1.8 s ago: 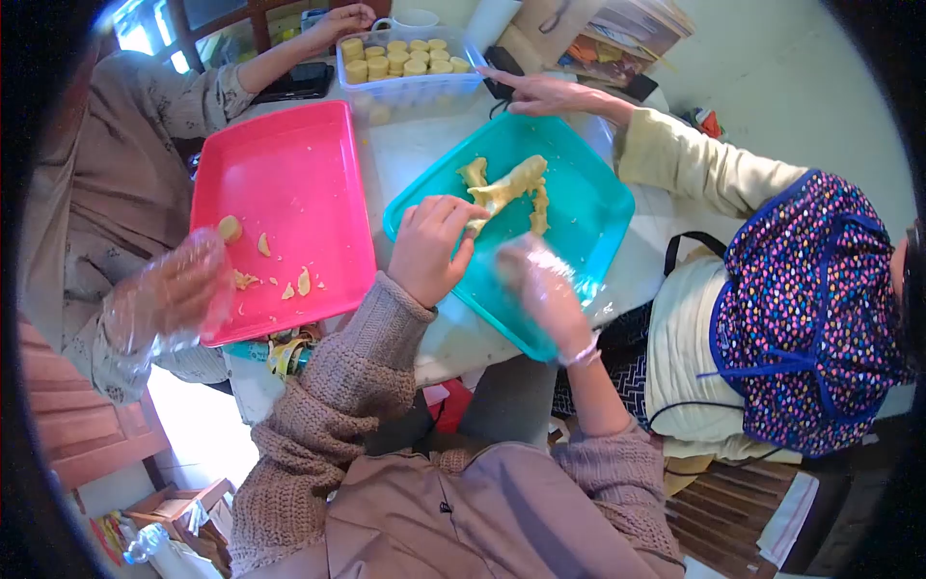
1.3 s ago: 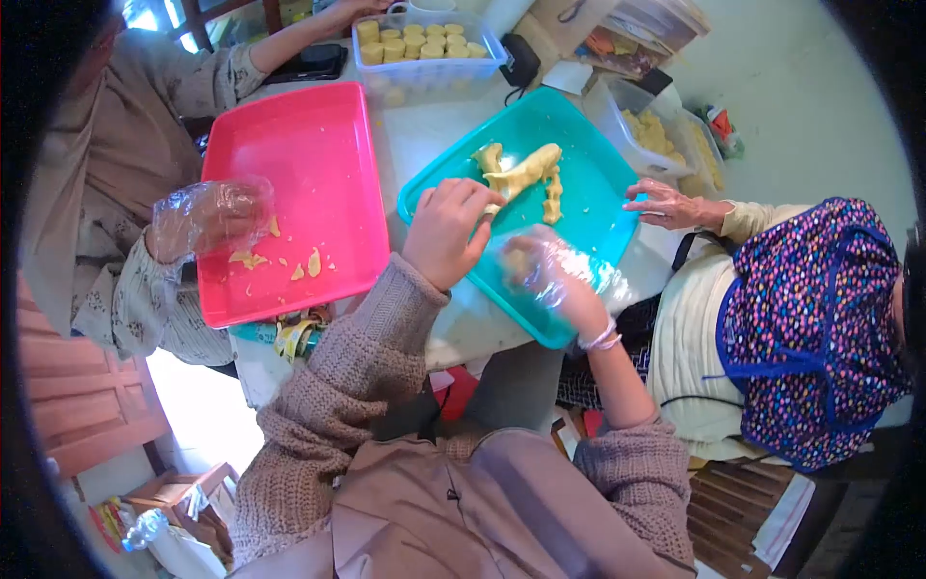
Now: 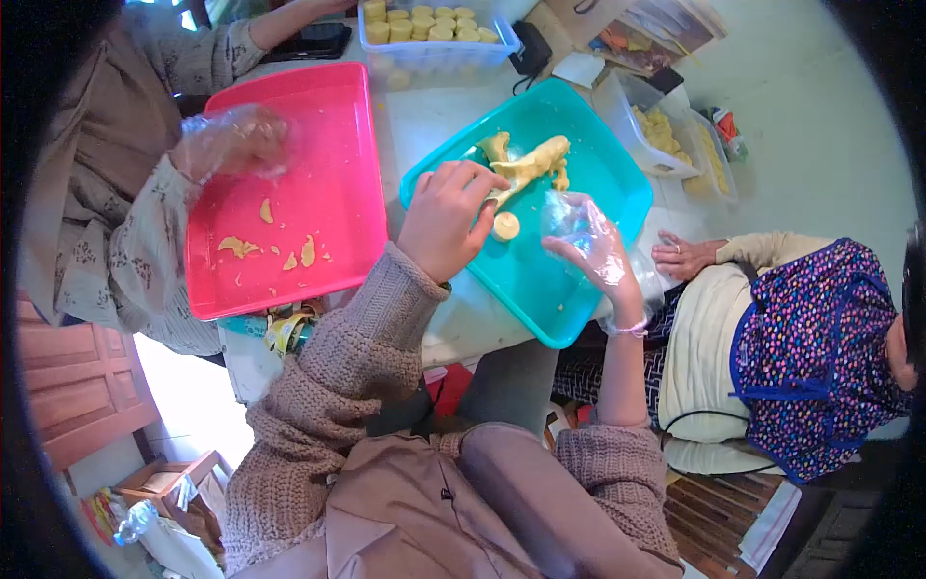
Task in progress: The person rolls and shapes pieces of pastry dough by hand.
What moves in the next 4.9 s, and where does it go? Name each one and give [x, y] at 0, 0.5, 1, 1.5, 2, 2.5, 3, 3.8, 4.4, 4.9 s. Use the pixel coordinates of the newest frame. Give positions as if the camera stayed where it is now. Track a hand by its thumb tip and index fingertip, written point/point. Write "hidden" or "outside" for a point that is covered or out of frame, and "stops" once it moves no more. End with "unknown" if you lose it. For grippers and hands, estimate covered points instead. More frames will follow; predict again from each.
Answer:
small round yellow dough piece: [505, 226] [505, 228] [514, 231] [544, 254] [529, 249] [521, 251] [520, 255] [520, 249] [523, 253] [524, 258]
small clear ring mold: [505, 229] [505, 231] hidden hidden hidden hidden [520, 257] [520, 250] [523, 254] [523, 259]
right hand: [546, 241]/[560, 203] [503, 214]/[507, 207] [504, 250]/[509, 223] [543, 274]/[524, 255] [524, 265]/[518, 230] [507, 264]/[515, 237] [518, 260]/[516, 229] [530, 267]/[521, 217] [529, 261]/[538, 215] [538, 270]/[536, 220]

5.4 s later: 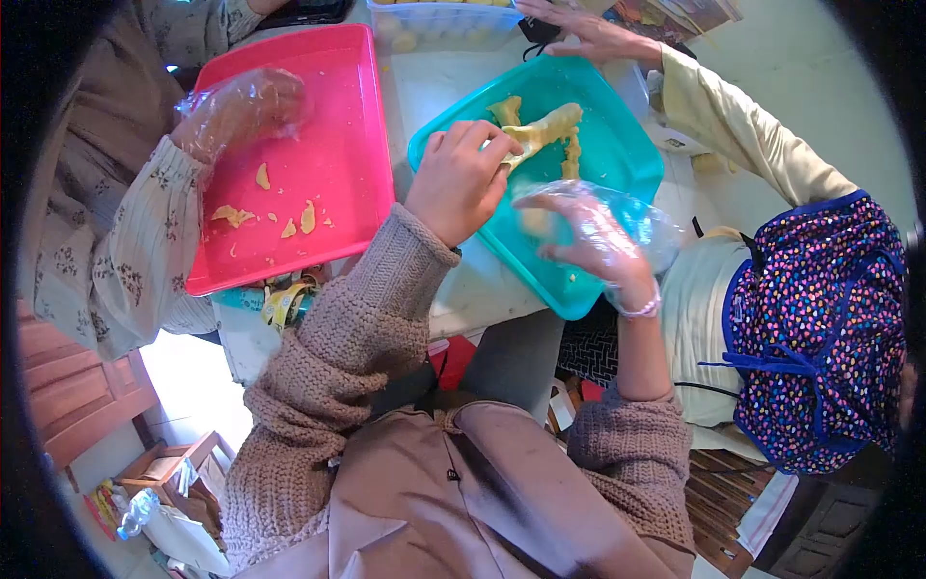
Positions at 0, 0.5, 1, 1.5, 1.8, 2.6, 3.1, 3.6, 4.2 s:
small round yellow dough piece: [535, 220] [536, 222] [538, 216] [542, 203] [552, 196] [562, 216] [556, 220] [552, 230] [527, 241]
small clear ring mold: [535, 221] [536, 223] [538, 217] [546, 204] [552, 196] [561, 215] [555, 220] [551, 230] hidden
left hand: [499, 170]/[516, 152] [501, 168]/[517, 150] [501, 171]/[515, 151] [492, 169]/[505, 148] [529, 209]/[540, 167] [528, 233]/[545, 196] [524, 234]/[538, 202] [537, 241]/[555, 200] [517, 215]/[522, 209]
right hand: [546, 241]/[528, 205] [539, 243]/[526, 210] [541, 239]/[526, 197] [524, 203]/[533, 180] [575, 187]/[550, 178] [556, 221]/[548, 184] [533, 220]/[538, 187] [556, 217]/[538, 195] [508, 238]/[542, 204]

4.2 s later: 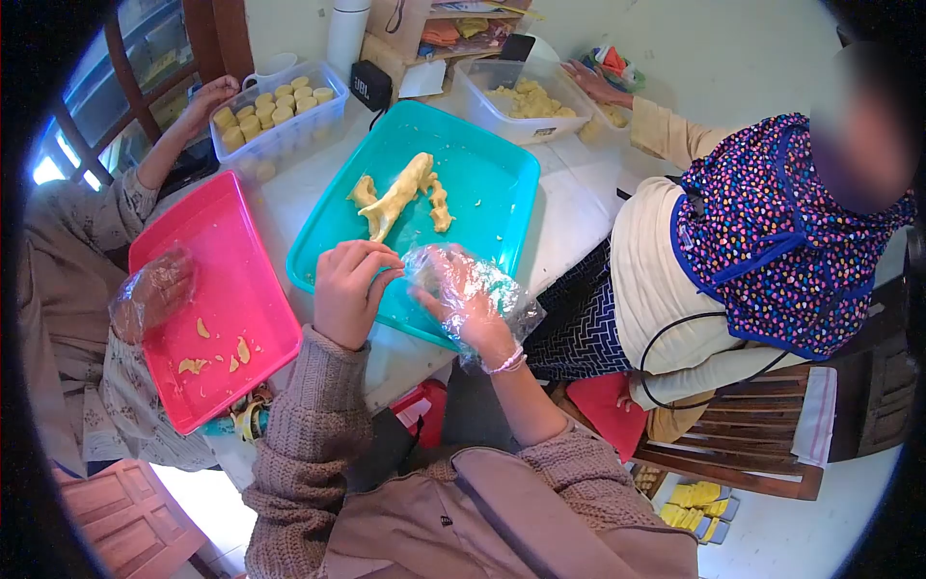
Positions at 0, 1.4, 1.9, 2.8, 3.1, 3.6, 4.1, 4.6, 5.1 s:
small round yellow dough piece: [424, 289] [416, 287] [416, 287] [416, 287] [416, 287] [416, 287] [416, 287] [424, 288] [396, 259]
small clear ring mold: hidden [416, 289] [416, 289] [416, 289] [416, 289] [416, 289] [416, 289] [407, 275] [397, 259]
left hand: [393, 273]/[392, 266] [287, 248]/[393, 228] [288, 250]/[396, 235] [285, 249]/[401, 230] [291, 252]/[404, 236] unknown
right hand: [412, 294]/[430, 249] [388, 239]/[404, 222] [404, 233]/[414, 219] [396, 242]/[415, 221] [411, 242]/[421, 223] [413, 232]/[425, 217] [401, 244]/[415, 226] [419, 304]/[429, 268] [422, 255]/[405, 239]

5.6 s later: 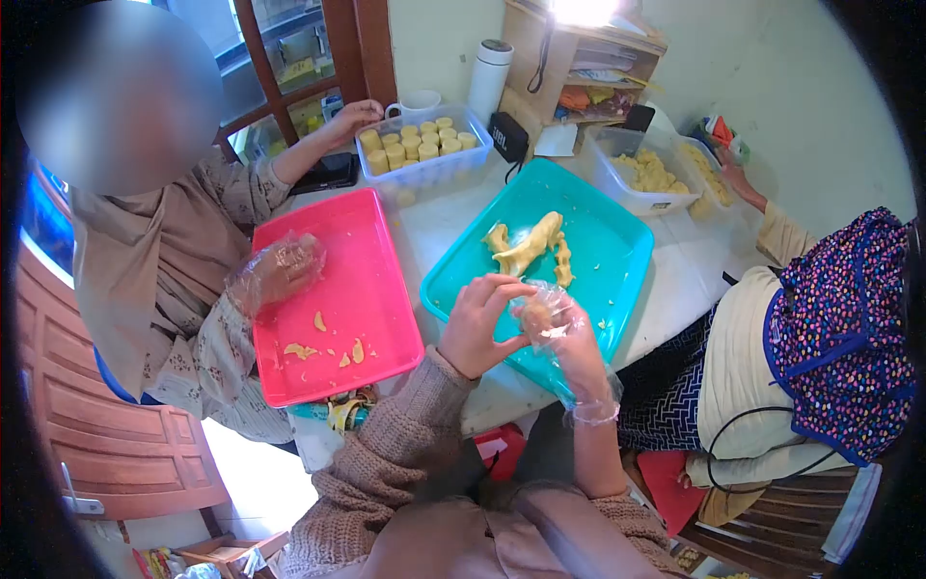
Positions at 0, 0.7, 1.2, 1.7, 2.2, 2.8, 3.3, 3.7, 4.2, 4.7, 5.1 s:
left hand: [529, 337]/[530, 289] [534, 346]/[527, 287] [525, 341]/[529, 293] [535, 337]/[533, 294] [544, 333]/[541, 288] [542, 328]/[542, 280] stops
right hand: [527, 315]/[528, 295] [572, 307]/[600, 278] [518, 333]/[550, 279] [524, 319]/[530, 294] [535, 310]/[533, 288] [537, 309]/[530, 290] [531, 310]/[527, 300] [524, 304]/[518, 297] [524, 306]/[520, 287] [532, 319]/[529, 292] [535, 320]/[530, 297]

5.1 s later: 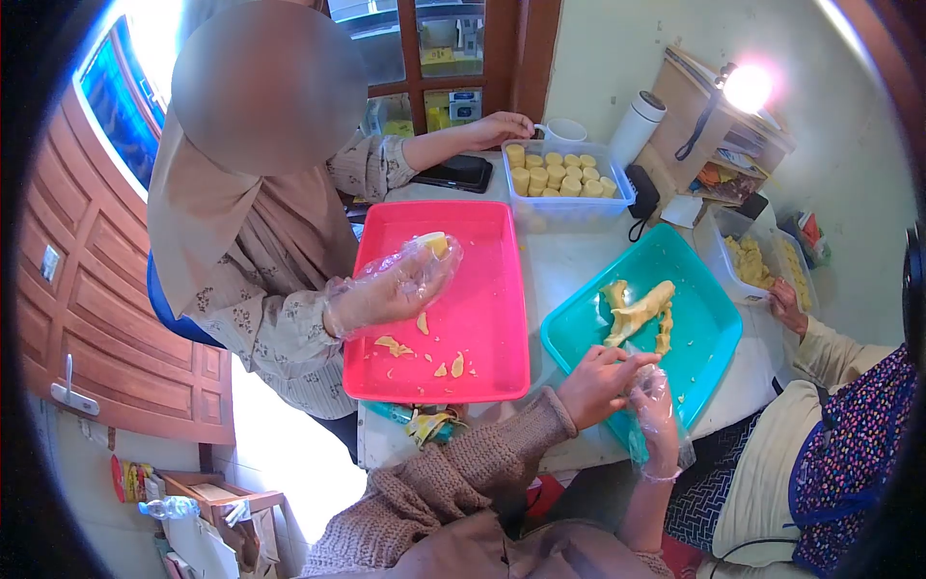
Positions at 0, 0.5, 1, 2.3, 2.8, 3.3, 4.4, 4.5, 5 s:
small round yellow dough piece: [635, 386] hidden hidden [661, 384] [707, 345] [547, 169] hidden hidden hidden
left hand: [629, 400]/[656, 356] [629, 390]/[633, 350] [631, 383]/[639, 343] [624, 414]/[645, 369] [650, 435]/[676, 417] [509, 455]/[511, 435] [519, 451]/[513, 419] stops
right hand: [628, 387]/[628, 364] [565, 291]/[548, 273] [608, 348]/[602, 310] [646, 398]/[666, 382] [725, 348]/[708, 322] [539, 160]/[541, 143] [593, 188]/[574, 177] [578, 206]/[568, 188] [519, 188]/[522, 182]

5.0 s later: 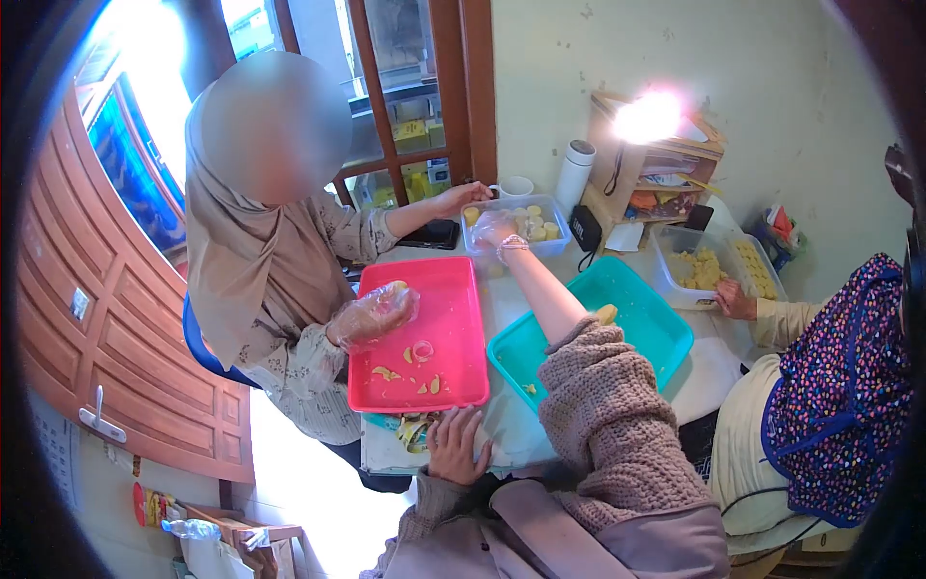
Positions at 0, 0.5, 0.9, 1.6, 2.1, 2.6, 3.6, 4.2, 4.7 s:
left hand: [488, 442]/[476, 413] [488, 445]/[475, 412] [487, 450]/[476, 413] [489, 446]/[476, 416] [488, 444]/[477, 415] [488, 445]/[478, 415] [489, 447]/[478, 420] [554, 429]/[542, 402] [553, 379]/[550, 370]
right hand: [477, 242]/[480, 236] [468, 230]/[474, 231] [477, 226]/[482, 225] [506, 175]/[505, 181] [479, 194]/[476, 194] [480, 197]/[482, 197] [609, 317]/[604, 301] [586, 377]/[576, 362] [589, 394]/[578, 389]

